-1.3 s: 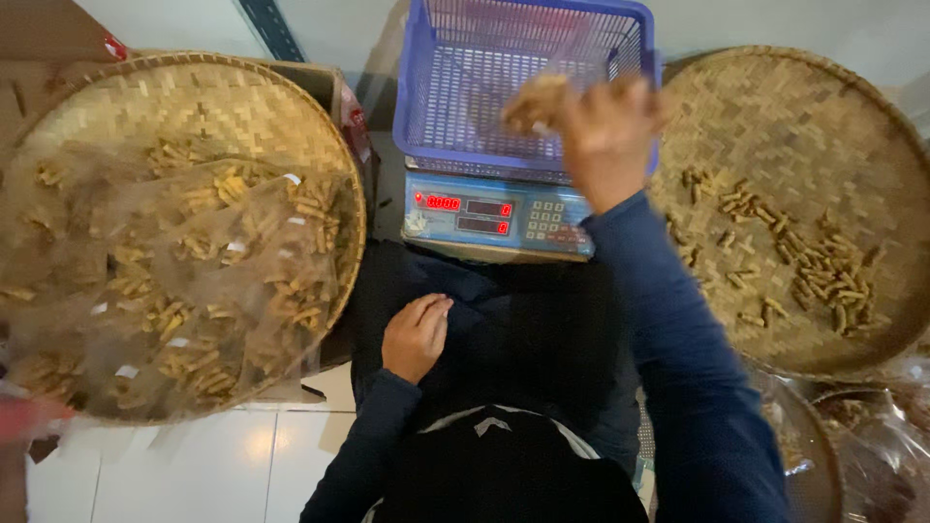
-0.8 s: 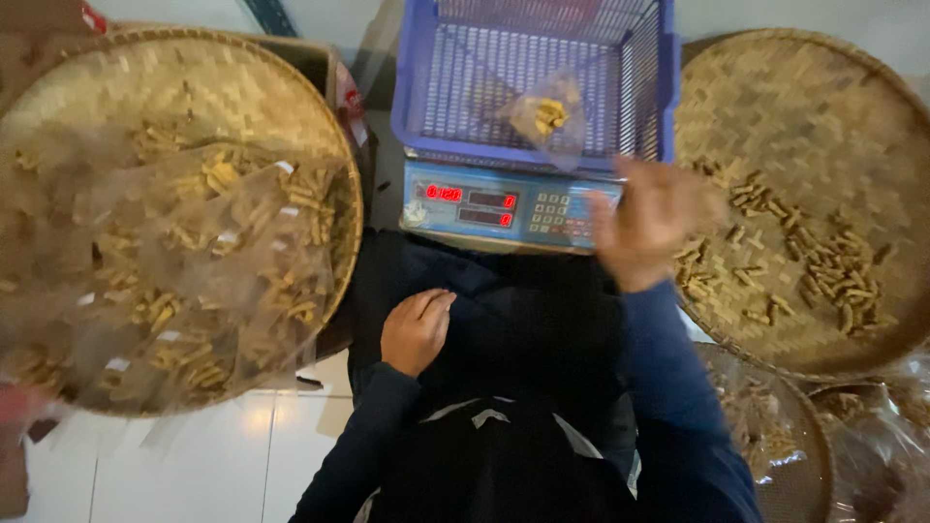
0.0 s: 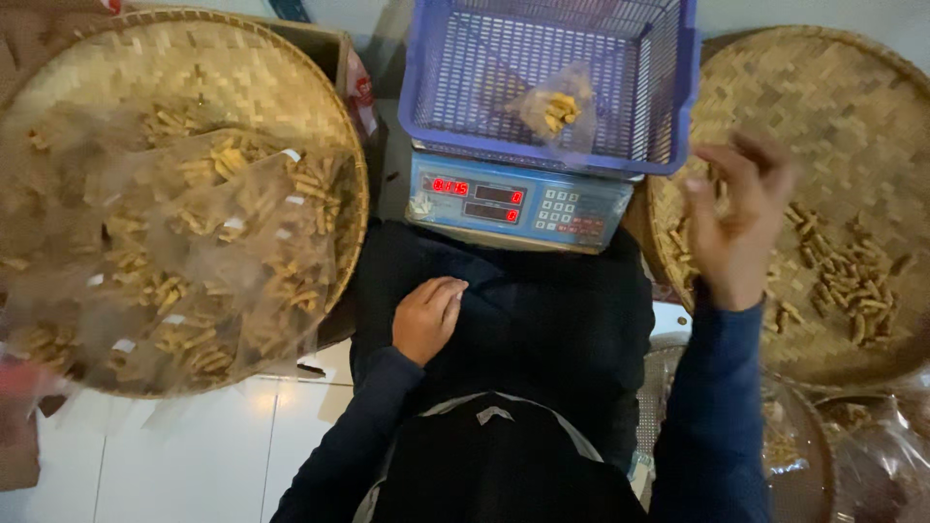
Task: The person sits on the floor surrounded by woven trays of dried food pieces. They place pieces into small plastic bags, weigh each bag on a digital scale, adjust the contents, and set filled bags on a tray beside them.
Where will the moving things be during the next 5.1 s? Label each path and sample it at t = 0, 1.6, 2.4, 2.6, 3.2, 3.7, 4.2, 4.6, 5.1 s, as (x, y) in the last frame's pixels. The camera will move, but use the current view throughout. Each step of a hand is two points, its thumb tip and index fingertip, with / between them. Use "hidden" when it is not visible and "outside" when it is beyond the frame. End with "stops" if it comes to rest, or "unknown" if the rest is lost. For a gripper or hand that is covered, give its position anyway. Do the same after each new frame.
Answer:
small clear bag of snack sticks: (558, 110) (186, 50) hidden hidden hidden hidden hidden (203, 120) (203, 120)
small clear bag of snack sticks: hidden hidden (688, 415) (688, 415) (727, 398) (709, 405) (718, 418) (677, 86) (574, 135)
left hand: (459, 293)/(462, 284) (129, 51)/(124, 41) (163, 218)/(159, 199) (312, 291)/(311, 286) (445, 311)/(452, 301) (441, 309)/(445, 301) (438, 317)/(442, 309) (426, 319)/(432, 310) (430, 313)/(435, 303)
right hand: (693, 179)/(706, 160) (693, 238)/(694, 226) (675, 436)/(693, 431) (657, 400)/(682, 381) (675, 377)/(680, 368) (704, 401)/(707, 401) (809, 400)/(807, 402) (794, 88)/(769, 88) (583, 171)/(571, 147)

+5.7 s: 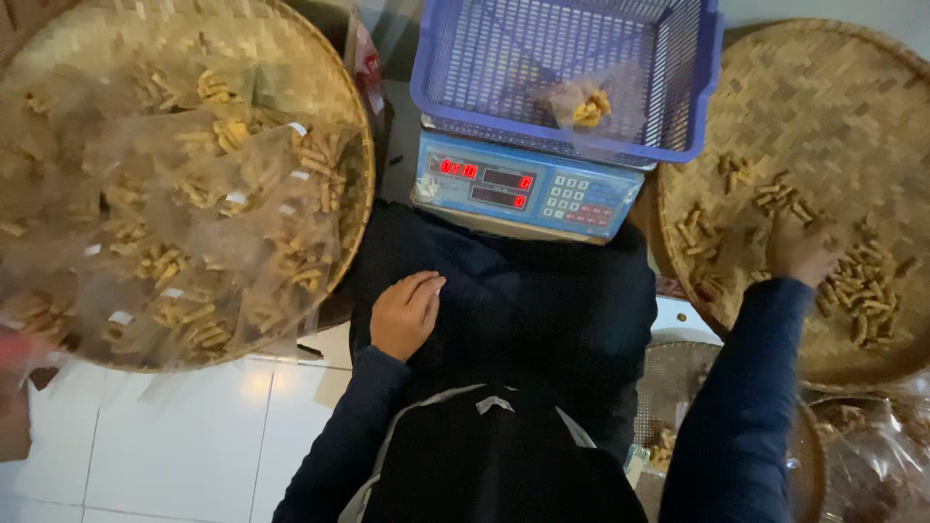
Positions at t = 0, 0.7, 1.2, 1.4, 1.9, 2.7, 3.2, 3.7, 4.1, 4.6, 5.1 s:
small clear bag of snack sticks: (589, 106) (589, 106) (589, 106) (589, 106) (589, 106) (589, 106) (506, 28) (233, 91) (279, 109) stops
left hand: (435, 288)/(440, 279) (435, 287)/(440, 277) (436, 287)/(439, 276) (433, 287)/(437, 276) (435, 285)/(438, 274) (605, 138)/(577, 75) (464, 16)/outside (256, 101)/(258, 73) (241, 127)/(206, 98) (454, 289)/(463, 281) (472, 276)/(478, 266)
right hand: (777, 202)/(829, 203) (699, 220)/(714, 219) (663, 157)/(675, 131) (698, 137)/(708, 118) (742, 218)/(759, 210) (686, 233)/(692, 231) (692, 237)/(694, 236) (686, 239)/(694, 237) (665, 315)/(676, 311) (667, 382)/(696, 373) (671, 387)/(685, 373)

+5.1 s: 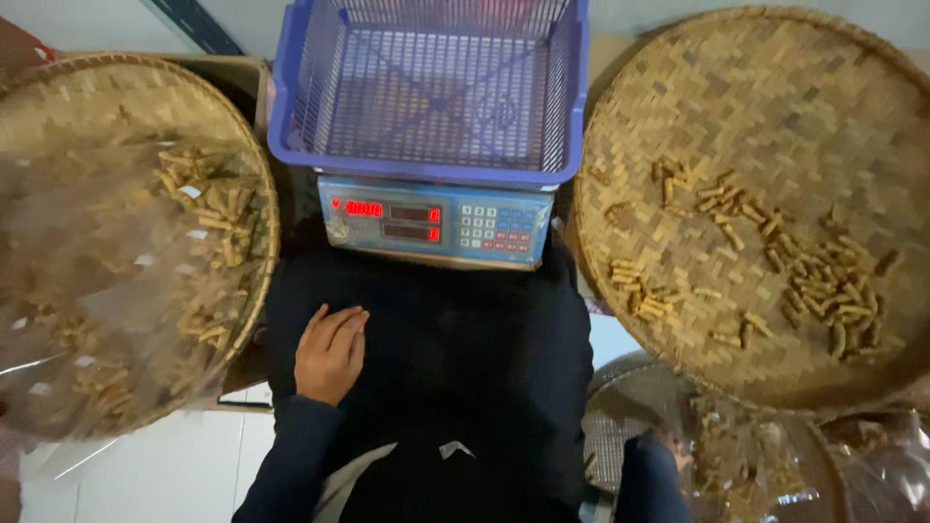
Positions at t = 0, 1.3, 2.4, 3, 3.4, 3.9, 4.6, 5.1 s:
small clear bag of snack sticks: (709, 443) (669, 341) (441, 138) (441, 138) (441, 138) (429, 111) (448, 223) (444, 245)
left hand: (361, 323)/(364, 312) (347, 330)/(350, 319) (346, 330)/(348, 316) (348, 333)/(350, 320) (346, 331)/(348, 319) (427, 326)/(435, 305) (406, 240)/(432, 204) (416, 265)/(430, 227)
right hand: (647, 419)/(663, 402) (726, 412)/(720, 410) (581, 245)/(596, 229) (665, 248)/(698, 237) (571, 203)/(579, 170) (424, 54)/(450, 65) (583, 305)/(570, 277) (471, 330)/(477, 261)

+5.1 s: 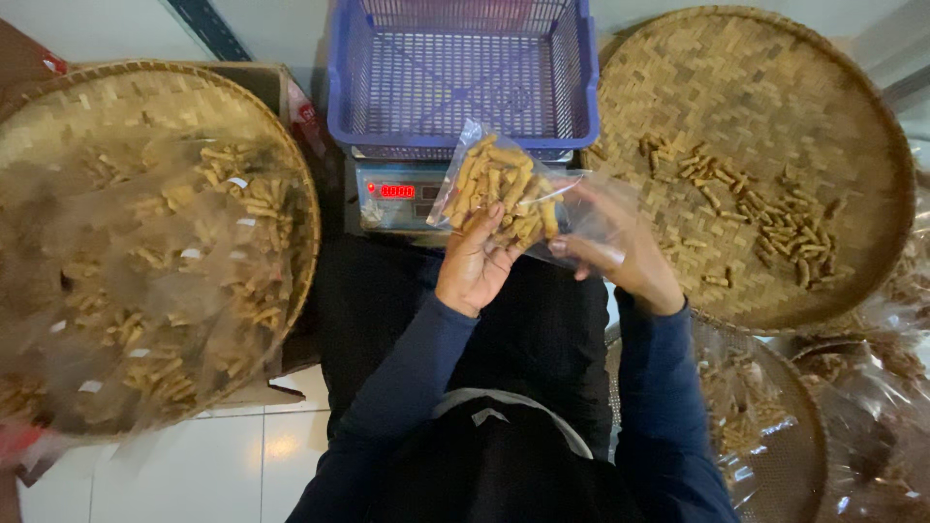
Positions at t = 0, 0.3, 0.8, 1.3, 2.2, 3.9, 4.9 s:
small clear bag of snack sticks: (511, 195) (498, 195) (469, 186) (487, 157) (471, 95) (101, 46) hidden
left hand: (495, 209)/(499, 181) (488, 212)/(497, 187) (429, 191)/(458, 169) (434, 127)/(473, 128) (359, 263)/(385, 249) (80, 39)/(55, 7) (142, 189)/(123, 160)
right hand: (559, 245)/(559, 192) (542, 234)/(547, 211) (677, 198)/(689, 185) (568, 182)/(568, 169) (561, 131)/(542, 99) (556, 225)/(556, 218) (720, 323)/(755, 339)

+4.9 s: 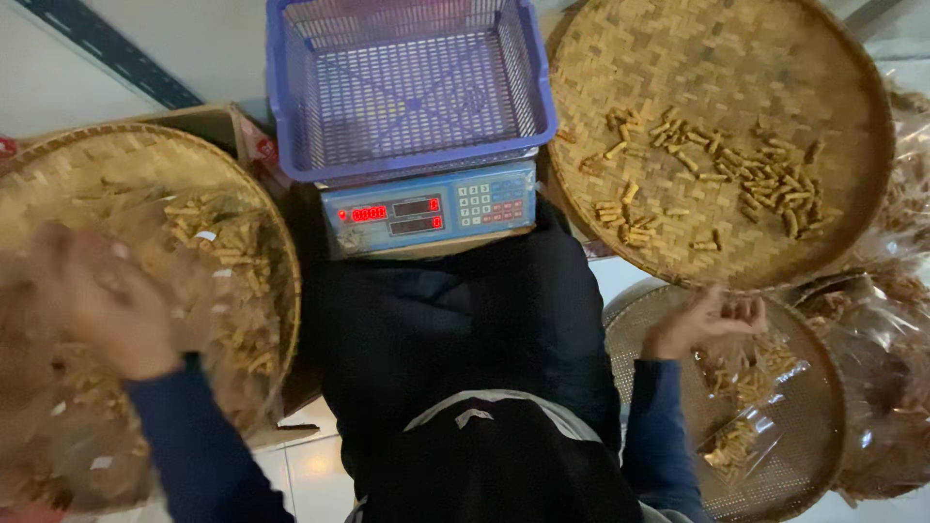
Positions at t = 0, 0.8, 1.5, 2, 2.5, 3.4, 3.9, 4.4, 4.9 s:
round woven bamboo tray: (719, 131) (724, 140) (779, 202) (768, 219) (726, 170) (706, 155) (713, 163) (720, 153) (706, 157)
round bamboo mesh sieve tray: (724, 402) (724, 402) (724, 402) (724, 402) (724, 402) (724, 402) (810, 384) (769, 383) (731, 399)
left hand: (117, 262)/(92, 237) (452, 316)/(457, 304) (584, 240)/(563, 197) (612, 257)/(596, 212) (576, 208)/(558, 177) (597, 234)/(588, 196) (614, 240)/(621, 206) (618, 232)/(619, 210) (611, 238)/(616, 221)
right hand: (715, 286)/(753, 296) (709, 264)/(707, 248) (720, 366)/(711, 352) (729, 379)/(714, 358) (778, 321)/(767, 296) (685, 357)/(683, 358) (600, 324)/(606, 336) (601, 329)/(611, 334) (635, 354)/(637, 351)

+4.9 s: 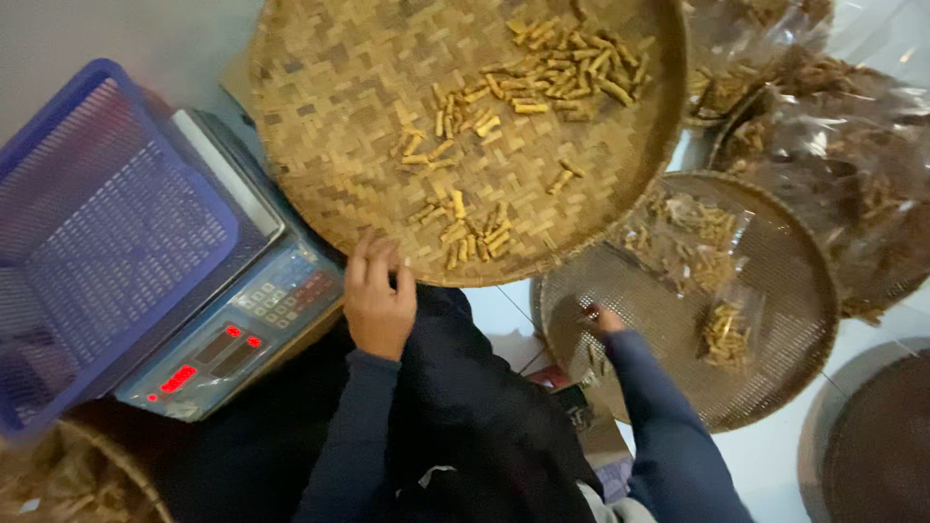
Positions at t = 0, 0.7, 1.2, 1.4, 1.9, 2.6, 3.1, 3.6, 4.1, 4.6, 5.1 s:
round bamboo mesh sieve tray: (687, 301) (703, 316) (717, 337) (722, 347) (733, 354) (802, 398) (801, 391) (893, 361) (632, 119) (488, 111) (462, 107)
left hand: (401, 263)/(393, 243) (409, 282)/(397, 267) (403, 295)/(393, 285) (404, 301)/(396, 291) (473, 335)/(470, 320) (661, 330)/(632, 324) (635, 338)/(636, 318) (663, 341)/(669, 303) (451, 268)/(442, 241) (394, 248)/(377, 230) (376, 285)/(354, 256)
right hand: (572, 307)/(575, 301) (684, 404)/(667, 398) (749, 441)/(736, 418) (767, 454)/(753, 429) (788, 477)/(778, 450) (839, 517)/(815, 486) (819, 517)/(803, 488) (916, 494)/(901, 469) (783, 285)/(771, 264) (662, 131)/(659, 153) (557, 72)/(556, 8)

